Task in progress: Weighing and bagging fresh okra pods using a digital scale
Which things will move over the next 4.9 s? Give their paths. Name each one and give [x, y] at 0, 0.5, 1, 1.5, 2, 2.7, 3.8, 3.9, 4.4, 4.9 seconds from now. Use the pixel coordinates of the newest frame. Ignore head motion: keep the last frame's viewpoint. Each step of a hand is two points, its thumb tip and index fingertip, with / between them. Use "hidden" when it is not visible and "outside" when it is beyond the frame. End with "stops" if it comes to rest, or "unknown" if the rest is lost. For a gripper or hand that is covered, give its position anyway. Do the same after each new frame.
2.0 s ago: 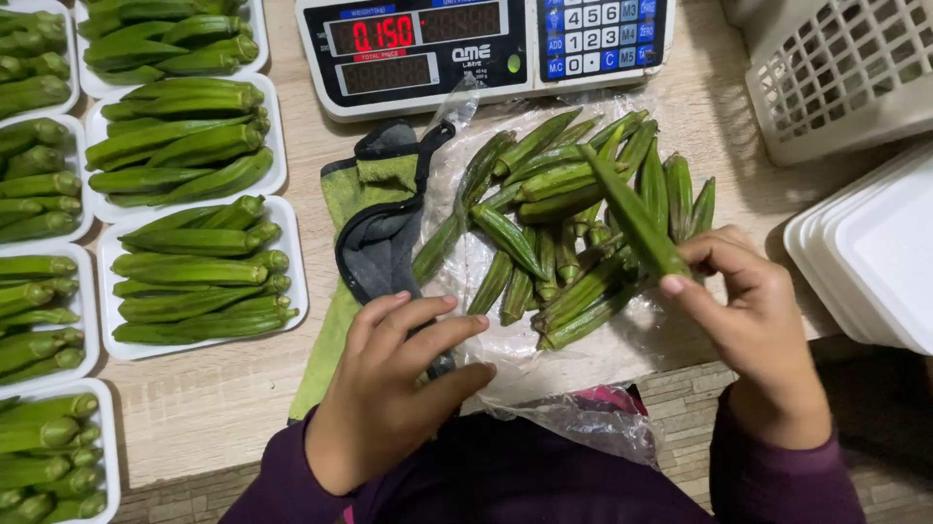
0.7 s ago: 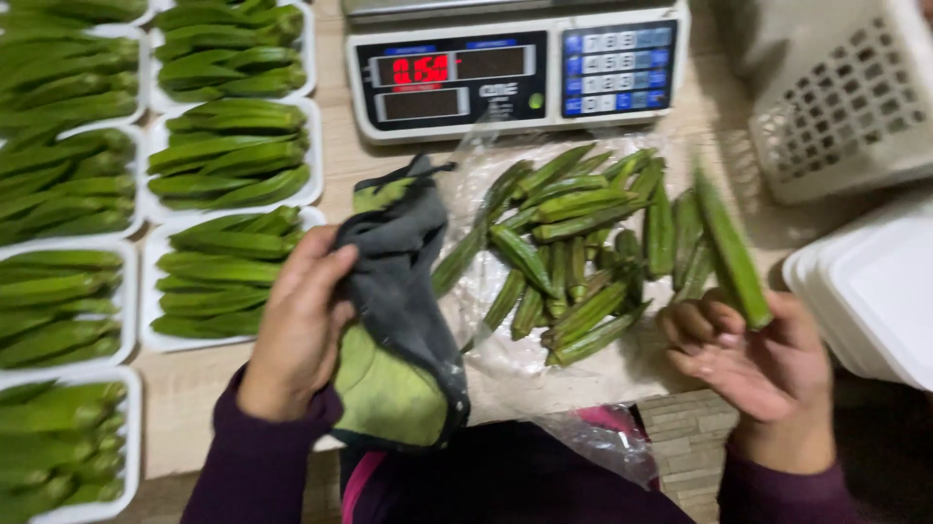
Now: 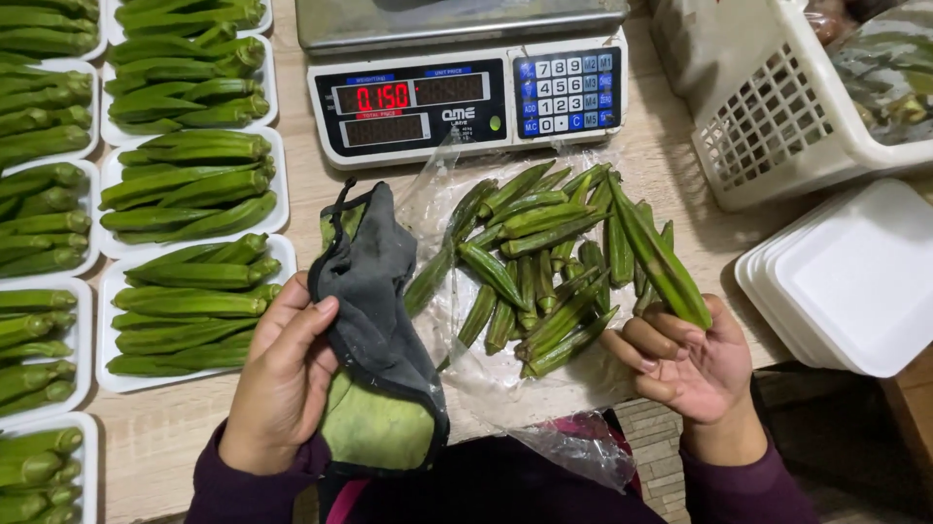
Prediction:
grey and green cloth: [373, 335] [367, 300] [367, 300] [401, 328] [392, 324] [389, 326] [389, 317] [386, 326] [380, 334] [398, 340]
long okra pod: [659, 255] [581, 309] [558, 319] [532, 291] [524, 290] [524, 290] [524, 290] [524, 290] [524, 290] hidden
thick okra pod: [620, 247] [620, 247] [620, 247] [620, 247] [620, 247] [618, 232] [656, 253] [637, 250] [418, 274] [386, 312]
left hand: [332, 300]/[338, 280] [569, 338]/[541, 306] [555, 334]/[543, 311] [424, 328]/[413, 297] [386, 330]/[376, 305] [379, 338]/[372, 313] [390, 316]/[383, 300] [373, 312]/[367, 306] [318, 333]/[350, 307] [341, 339]/[366, 308]
right hand: [701, 295]/[700, 345] [633, 336]/[632, 390] [604, 349]/[585, 381] [551, 350]/[571, 337] [624, 298]/[642, 251] [611, 218]/[659, 214] [669, 244]/[638, 222] [645, 245]/[628, 242] [401, 269]/[402, 270] [435, 276]/[387, 245]

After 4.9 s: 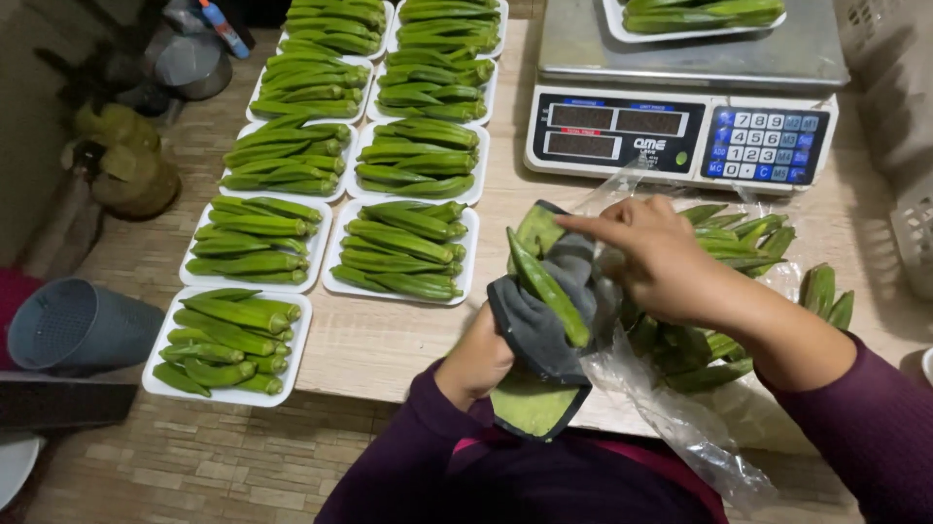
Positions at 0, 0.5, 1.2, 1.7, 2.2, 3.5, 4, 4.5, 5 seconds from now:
grey and green cloth: [542, 320] [529, 330] [531, 333] [546, 331] [537, 323] [535, 318] [555, 322] stops
thick okra pod: [548, 288] [512, 269] [537, 265] [560, 277] [532, 278] [579, 303] [560, 281] [614, 273] [597, 278]
left hand: [515, 294]/[538, 277] [512, 308]/[523, 282] [553, 329]/[547, 294] [550, 340]/[550, 304] [552, 336]/[550, 301] [572, 343]/[557, 310] [590, 338]/[571, 305] [592, 336]/[583, 300] [573, 341]/[565, 301]
right hand: [607, 265]/[572, 231] [582, 305]/[572, 277] [562, 294]/[555, 292] [556, 245]/[558, 242] [578, 335]/[575, 288] [607, 326]/[628, 320] [595, 326]/[595, 297] [599, 301]/[596, 271] [594, 303]/[603, 269]

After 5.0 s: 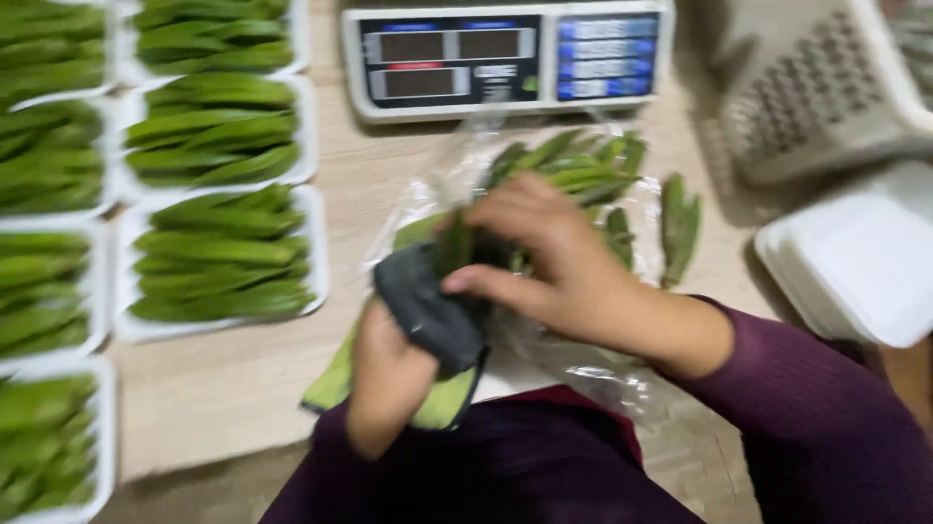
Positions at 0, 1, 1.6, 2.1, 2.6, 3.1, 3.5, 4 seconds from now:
grey and green cloth: [426, 313] [386, 298] [393, 259] [394, 251] [395, 300] [414, 335] [439, 349] [353, 327]
thick okra pod: [456, 245] [393, 127] outside outside outside hidden hidden hidden
left hand: [448, 320]/[431, 277] [334, 276]/[322, 268] [356, 270]/[367, 242] [353, 270]/[355, 257] [357, 276]/[346, 272] [411, 357]/[384, 310] [428, 412]/[406, 431] [291, 348]/[283, 333]
right hand: [444, 290]/[449, 244] [437, 154]/[426, 115] outside outside outside [597, 460]/[585, 422] [459, 432]/[452, 421] [706, 448]/[678, 391]

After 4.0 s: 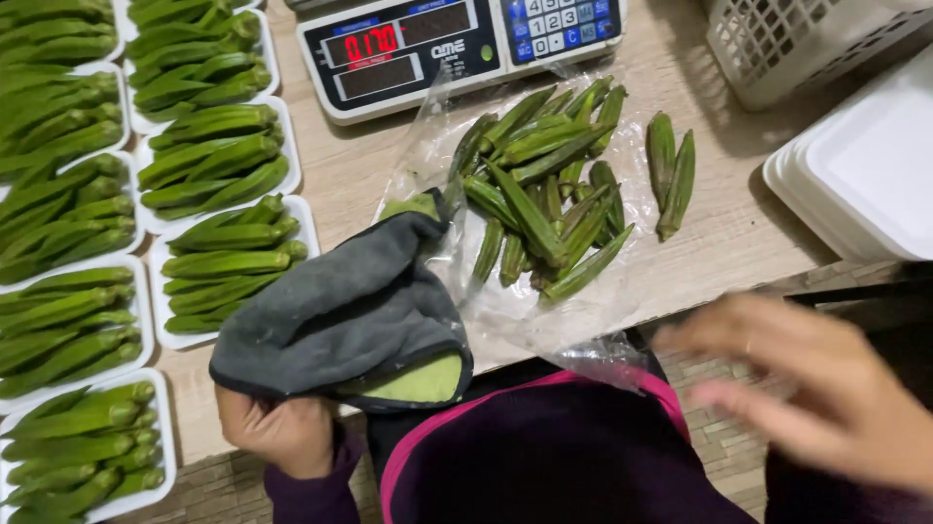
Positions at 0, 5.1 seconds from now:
right hand: [691, 398]/[657, 343] [577, 134]/[574, 101]

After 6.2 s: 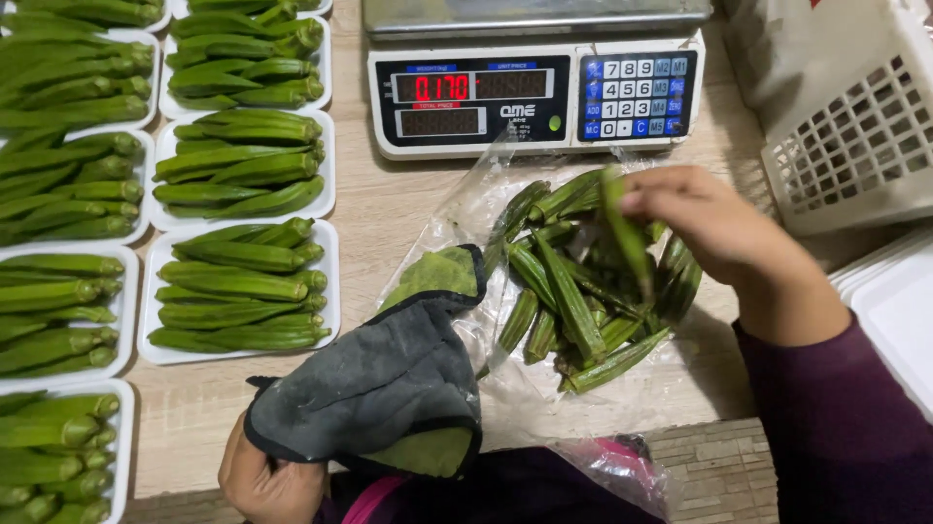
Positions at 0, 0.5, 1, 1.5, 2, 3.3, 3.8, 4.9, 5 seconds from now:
long okra pod: [570, 298] [570, 298] [556, 327] [593, 208] stops
slender okra pod: hidden hidden hidden hidden hidden [608, 253] [645, 274] [616, 321] [613, 325]
left hand: [294, 413]/[295, 402] [294, 420]/[294, 416] [309, 412]/[292, 405] [314, 410]/[291, 403] stops
right hand: [621, 207]/[602, 224] [637, 244]/[635, 243] [628, 279]/[556, 266] [597, 289]/[608, 258] [575, 280]/[611, 260] [633, 272]/[653, 241] [690, 284]/[695, 255] [650, 357]/[654, 356] [635, 362]/[643, 360]

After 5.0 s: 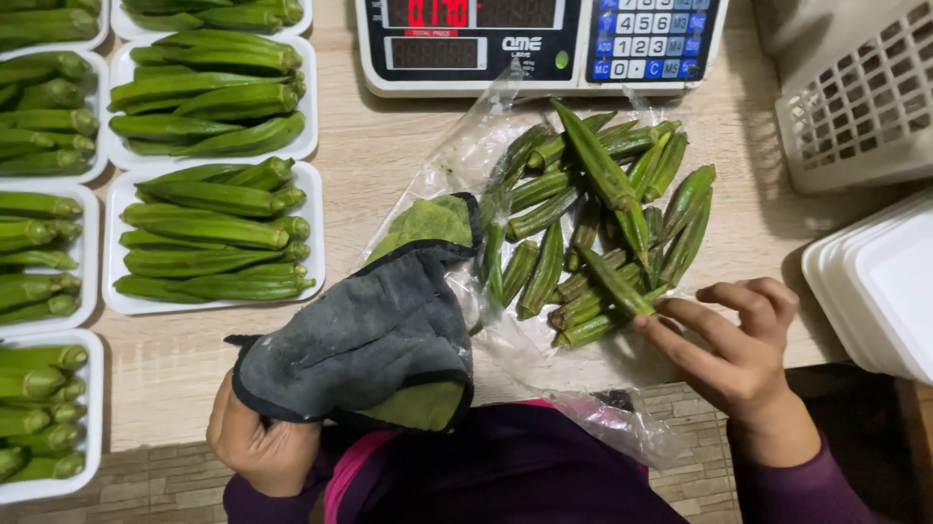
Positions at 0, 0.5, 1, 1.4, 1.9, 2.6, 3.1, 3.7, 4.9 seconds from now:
grey and green cloth: [367, 327] [370, 333] [354, 334] [474, 380] stops
short okra pod: [687, 201] [687, 201] [687, 201] [687, 201] [687, 201] [687, 201] [643, 184] hidden hidden
dark tapered okra pod: [687, 239] [687, 239] [687, 239] [687, 239] [687, 239] [687, 239] [651, 254] [697, 292] [697, 292]
clear plastic bag: [554, 269] [554, 269] [554, 269] [554, 269] [554, 269] [569, 259] [557, 261] [541, 259] [583, 254]
left hand: [301, 368]/[277, 362] [300, 373]/[272, 360] [272, 369]/[236, 349] [410, 389]/[396, 378] [354, 282]/[303, 195] [519, 127]/[501, 100] [515, 97]/[519, 102] [661, 330]/[623, 211] [656, 373]/[631, 270]
right hand: [633, 324]/[642, 322] [761, 297]/[735, 292] [719, 382]/[707, 328] [468, 412]/[464, 369] [646, 477]/[627, 389] [729, 238]/[724, 176] [648, 279]/[640, 218] [708, 157]/[703, 123] [742, 118]/[735, 125]

